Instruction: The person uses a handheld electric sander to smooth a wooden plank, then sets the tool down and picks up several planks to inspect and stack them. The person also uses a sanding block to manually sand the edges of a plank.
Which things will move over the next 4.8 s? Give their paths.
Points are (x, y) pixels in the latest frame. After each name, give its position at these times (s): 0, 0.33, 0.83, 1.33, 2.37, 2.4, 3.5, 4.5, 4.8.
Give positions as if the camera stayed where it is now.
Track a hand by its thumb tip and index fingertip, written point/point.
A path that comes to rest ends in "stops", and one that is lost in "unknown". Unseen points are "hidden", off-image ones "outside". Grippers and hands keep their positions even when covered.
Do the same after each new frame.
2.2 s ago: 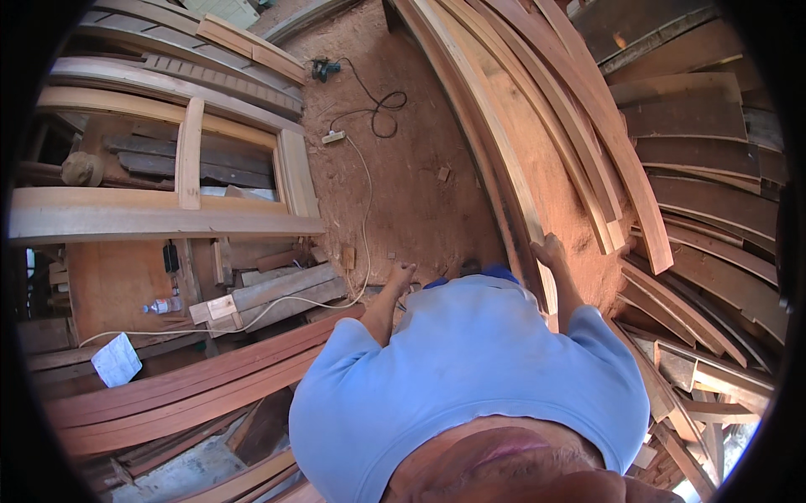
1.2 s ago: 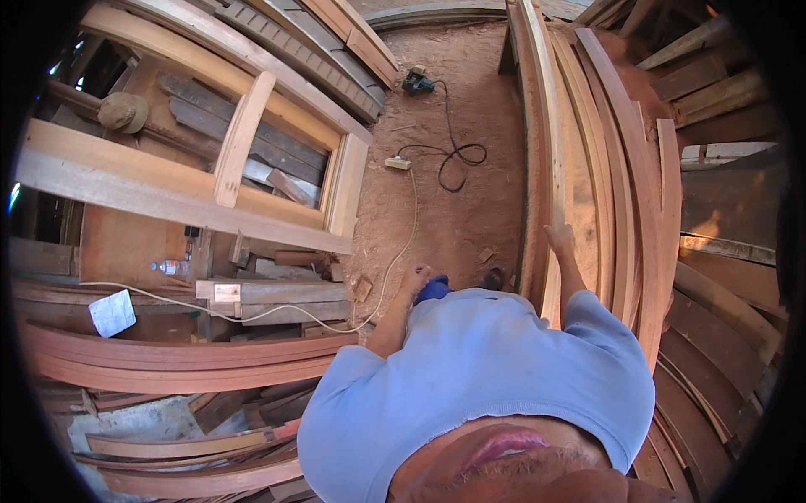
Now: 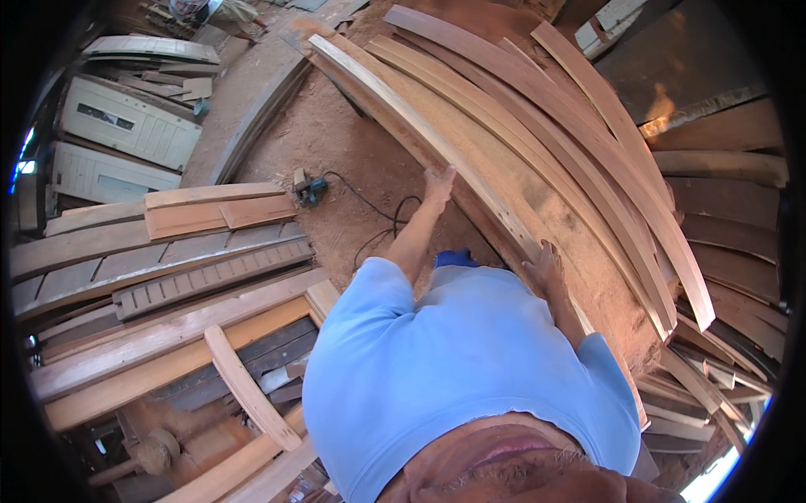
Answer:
pale two-tone wooden plank: (472, 182) (469, 176) (460, 161) (462, 161) (538, 147) (539, 148) (576, 192) (616, 328) (616, 328)
left hand: (452, 168)/(433, 170) (469, 161)/(455, 158) (444, 131)/(413, 144) (450, 130)/(412, 142) (479, 102)/(452, 99) (481, 108)/(454, 99) (494, 142)/(510, 119) (502, 253)/(512, 226) (533, 319)/(529, 300)
right hand: (527, 262)/(544, 243) (526, 261)/(539, 248) (534, 265)/(544, 249) (536, 271)/(545, 257) (584, 201)/(588, 195) (584, 200)/(589, 193) (525, 277)/(527, 282) (486, 376)/(483, 375) (487, 375)/(485, 373)

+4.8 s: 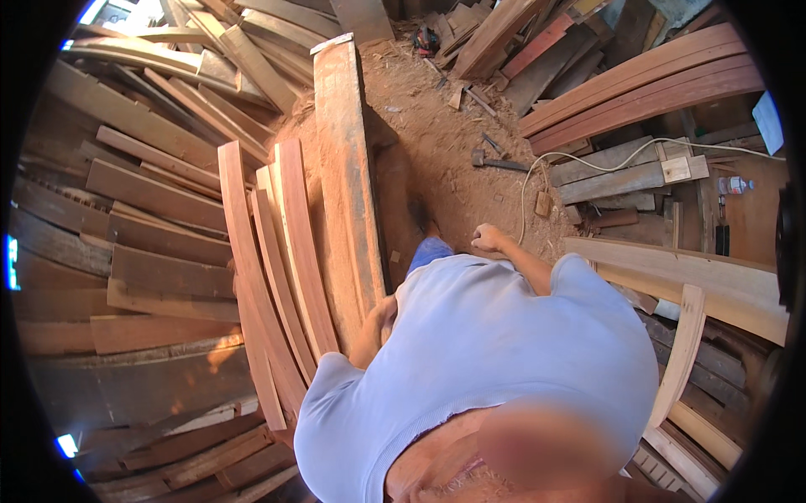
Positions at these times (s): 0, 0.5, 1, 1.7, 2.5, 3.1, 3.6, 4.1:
reddish-brown grooved wooden plank: (649, 69) (649, 69) (649, 69) (649, 69) (649, 69) (694, 63) (690, 57) (663, 12)
left hand: (396, 294)/(395, 299) (346, 93)/(367, 94) outside unknown
right hand: (473, 242)/(475, 239) (486, 182)/(493, 185) (489, 146)/(492, 147) (496, 201)/(493, 204) (521, 218)/(520, 221) (481, 214)/(475, 216) (522, 196)/(512, 196) (668, 13)/(684, 30)

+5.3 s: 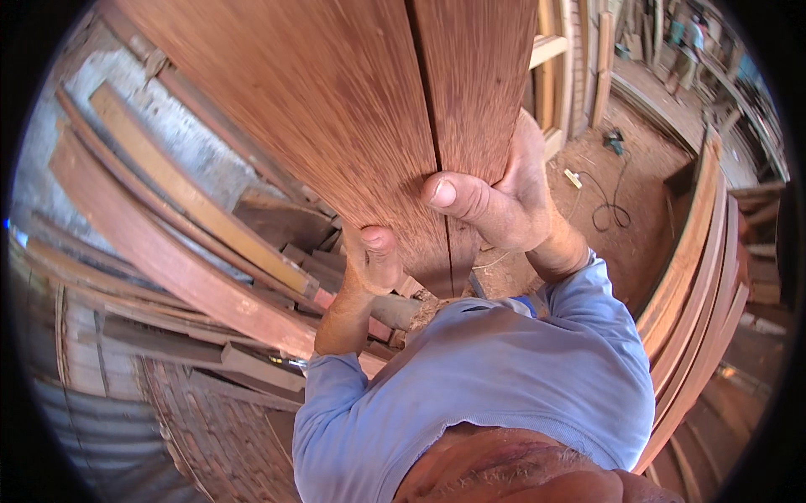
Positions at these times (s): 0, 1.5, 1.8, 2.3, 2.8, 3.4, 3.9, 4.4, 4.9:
reddish-brown grooved wooden plank: (422, 163) (726, 198) (734, 187) (728, 259) (730, 265) (705, 215) (678, 204) (671, 222) (676, 239)
left hand: (365, 240)/(372, 164) (719, 178)/(727, 192) (724, 164)/(734, 189) (732, 182)/(738, 211) (744, 191)/(746, 215) (724, 171)/(726, 192) (700, 180)/(700, 195) (688, 205)/(689, 217) (691, 229)/(681, 228)
right hand: (423, 192)/(427, 92) (745, 193)/(757, 198) (741, 175)/(757, 188) (701, 244)/(694, 242) (667, 260)/(657, 261) (662, 250)/(653, 253) (661, 257)/(649, 259) (668, 268)/(654, 275) (672, 283)/(665, 293)

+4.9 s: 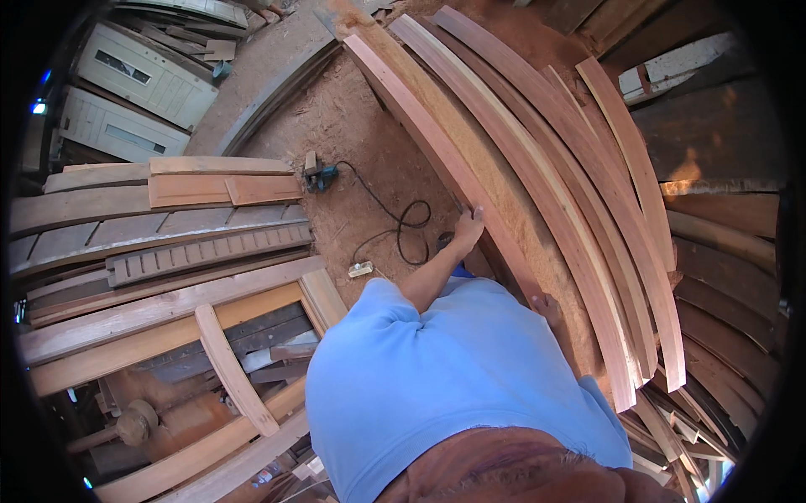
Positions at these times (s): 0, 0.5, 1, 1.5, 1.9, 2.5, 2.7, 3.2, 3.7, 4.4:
reddish-brown grooved wooden plank: (476, 201) (474, 209) (502, 247) (516, 270) (523, 290) (536, 318) (540, 326) (558, 360) (562, 361) (559, 374)
left hand: (477, 205)/(466, 204) (480, 210)/(460, 194) (463, 205)/(486, 194) (479, 229)/(493, 215) (485, 245)/(510, 234) (530, 317)/(558, 304) (539, 333)/(566, 322) (564, 387)/(587, 376) (571, 401)/(592, 393) (589, 412)/(607, 412)
right hand: (531, 300)/(536, 297) (514, 298)/(535, 275) (514, 289)/(523, 280) (517, 306)/(523, 298) (523, 311)/(542, 313) (467, 356)/(464, 360) (455, 371)/(453, 372) (436, 371)/(430, 368) (413, 376)/(410, 374) (412, 375)/(398, 374)

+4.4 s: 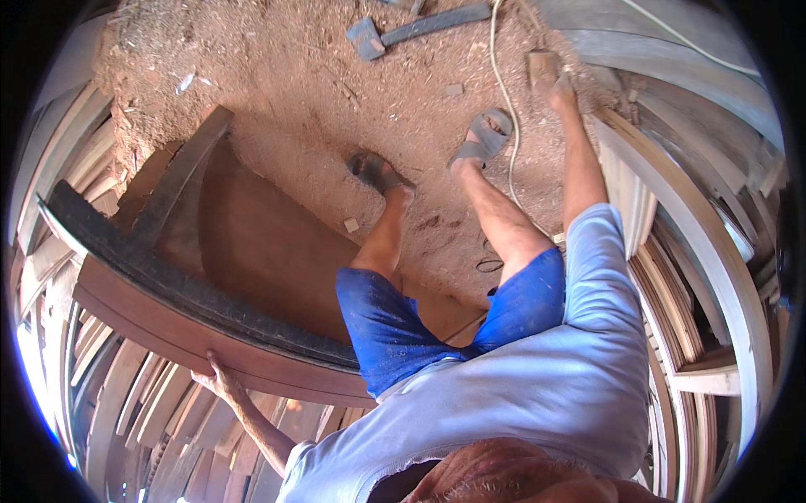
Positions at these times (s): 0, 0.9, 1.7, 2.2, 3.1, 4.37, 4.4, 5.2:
reddish-brown grooved wooden plank: (309, 377) (305, 381) (294, 382) (261, 383) (258, 383) (264, 389) (265, 389) (262, 382)
small brown sanding block: (544, 70) (292, 280) (154, 357) (132, 325) (107, 299) (93, 281) (94, 277) (77, 242)
left hand: (208, 350)/(192, 354) (218, 332)/(199, 341) (200, 333)/(208, 326) (199, 346)/(207, 339) (203, 346)/(208, 337) (209, 348)/(209, 338) (210, 347)/(210, 337) (204, 343)/(207, 334)
right hand: (534, 82)/(562, 73) (322, 303)/(284, 196) (140, 374)/(133, 325) (132, 344)/(117, 298) (107, 316)/(96, 280) (90, 294)/(86, 269) (88, 290)/(85, 264) (65, 270)/(66, 231)

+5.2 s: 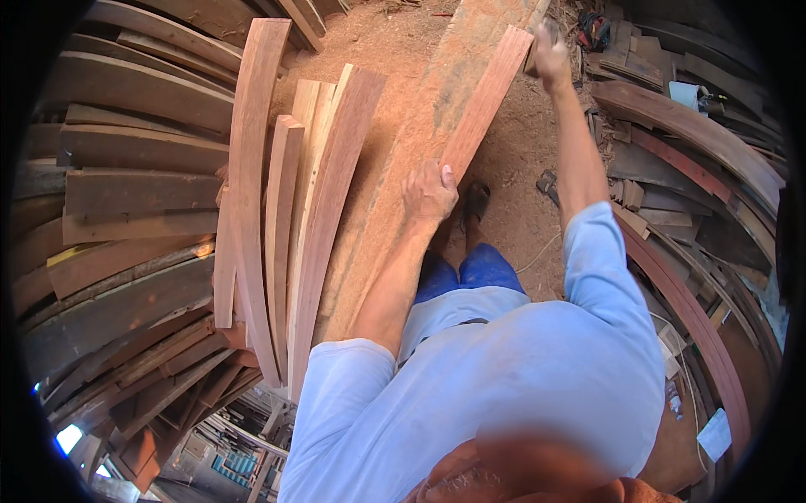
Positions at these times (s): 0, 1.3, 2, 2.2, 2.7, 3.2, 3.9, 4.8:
reddish-brown grooved wooden plank: (409, 239) (417, 241) (407, 251) (409, 247) (380, 299) (381, 308) (382, 296) (391, 282)
small brown sanding block: (542, 50) (501, 137) (455, 214) (460, 214) (515, 125) (477, 189) (425, 273) (447, 235)
left hand: (447, 170)/(437, 167) (446, 172)/(438, 171) (414, 229)/(408, 229) (415, 232)/(408, 230) (418, 226)/(416, 226) (418, 229)/(418, 222) (380, 292)/(379, 285) (380, 292)/(378, 286)
right hand: (539, 28)/(543, 33) (487, 135)/(506, 118) (444, 210)/(462, 193) (445, 209)/(467, 190) (499, 108)/(506, 106) (495, 99)/(500, 95) (406, 278)/(432, 257) (433, 231)/(444, 218)

